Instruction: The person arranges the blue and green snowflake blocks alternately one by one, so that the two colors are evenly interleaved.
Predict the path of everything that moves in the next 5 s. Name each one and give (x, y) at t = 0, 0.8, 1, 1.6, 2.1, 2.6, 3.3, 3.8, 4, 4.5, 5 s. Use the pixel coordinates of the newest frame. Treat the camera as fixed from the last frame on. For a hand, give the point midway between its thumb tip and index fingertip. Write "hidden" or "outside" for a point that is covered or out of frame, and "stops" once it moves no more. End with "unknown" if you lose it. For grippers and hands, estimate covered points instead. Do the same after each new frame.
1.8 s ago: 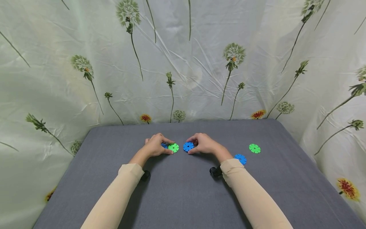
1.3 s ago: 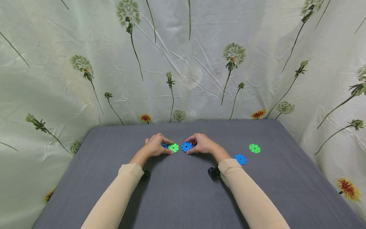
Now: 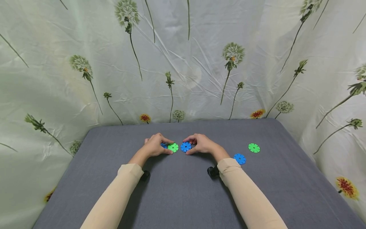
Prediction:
left hand: (172, 148) (172, 148) (172, 148) (173, 148) (182, 148) (186, 149) stops
right hand: (183, 149) (183, 149) (183, 149) (191, 144) (214, 139) (236, 137) (249, 143) (252, 147) stops

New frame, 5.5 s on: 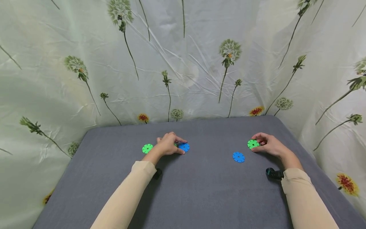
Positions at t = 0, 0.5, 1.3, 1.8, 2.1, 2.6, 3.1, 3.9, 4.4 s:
green snowflake block: (253, 144) (253, 145) (252, 146) (252, 145) (251, 144) (244, 141) (234, 140) (215, 142) (205, 145)
right hand: (251, 145) (249, 145) (250, 147) (250, 147) (248, 146) (242, 143) (232, 142) (212, 144) (202, 147)

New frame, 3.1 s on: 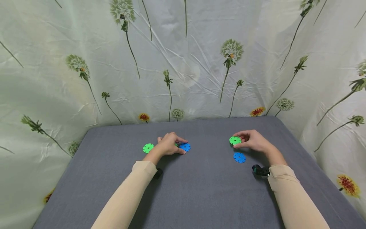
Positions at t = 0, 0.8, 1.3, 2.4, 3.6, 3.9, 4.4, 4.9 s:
green snowflake block: (235, 141) (216, 142) (206, 145) (198, 147) stops
left hand: (185, 148) (185, 148) (185, 148) (186, 148) (186, 148) (186, 148) (192, 147) (197, 147)
right hand: (233, 143) (213, 145) (203, 147) (195, 149) (194, 148) (197, 147) (207, 146) (221, 150)

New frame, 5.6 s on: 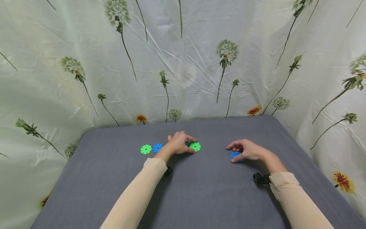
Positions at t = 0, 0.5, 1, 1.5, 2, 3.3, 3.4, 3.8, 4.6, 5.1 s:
blue snowflake block: (236, 156) (236, 156) (237, 157) (237, 156) (238, 156) (237, 156) (237, 156) (235, 154) (226, 150) (220, 148)
right hand: (227, 156) (233, 158) (235, 159) (235, 159) (235, 159) (235, 159) (234, 158) (233, 157) (224, 152) (218, 151)

